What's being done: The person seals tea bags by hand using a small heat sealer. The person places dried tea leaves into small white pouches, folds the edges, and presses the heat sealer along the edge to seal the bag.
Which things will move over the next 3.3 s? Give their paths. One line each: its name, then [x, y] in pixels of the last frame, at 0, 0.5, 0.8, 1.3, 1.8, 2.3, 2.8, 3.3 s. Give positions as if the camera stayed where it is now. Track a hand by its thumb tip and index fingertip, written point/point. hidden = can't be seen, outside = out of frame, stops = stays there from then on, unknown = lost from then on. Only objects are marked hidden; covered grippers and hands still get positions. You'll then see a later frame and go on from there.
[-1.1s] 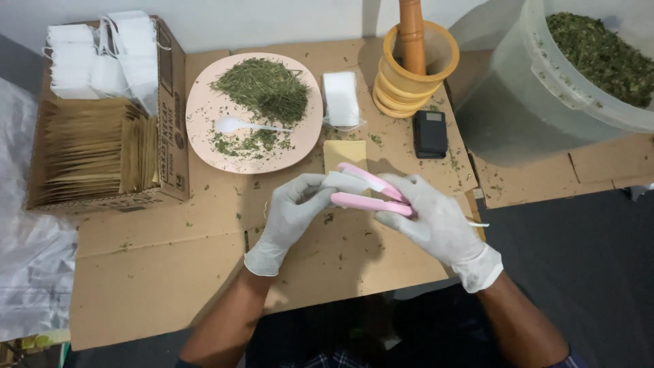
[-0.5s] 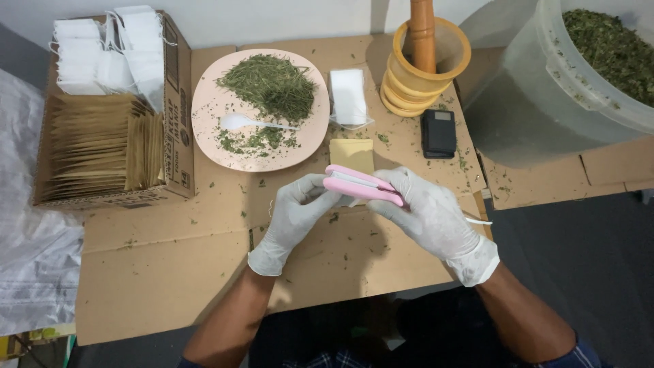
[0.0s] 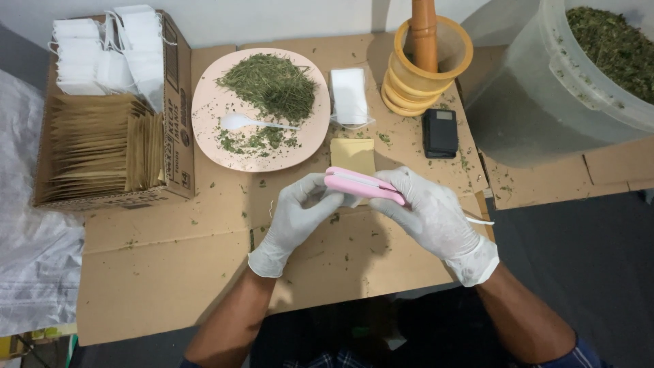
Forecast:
right hand: [371, 199]/[370, 182] [370, 210]/[367, 188] [369, 210]/[366, 189] [362, 209]/[361, 185] [366, 208]/[365, 188] [375, 198]/[372, 178] [376, 189]/[372, 171] [370, 192]/[368, 176]

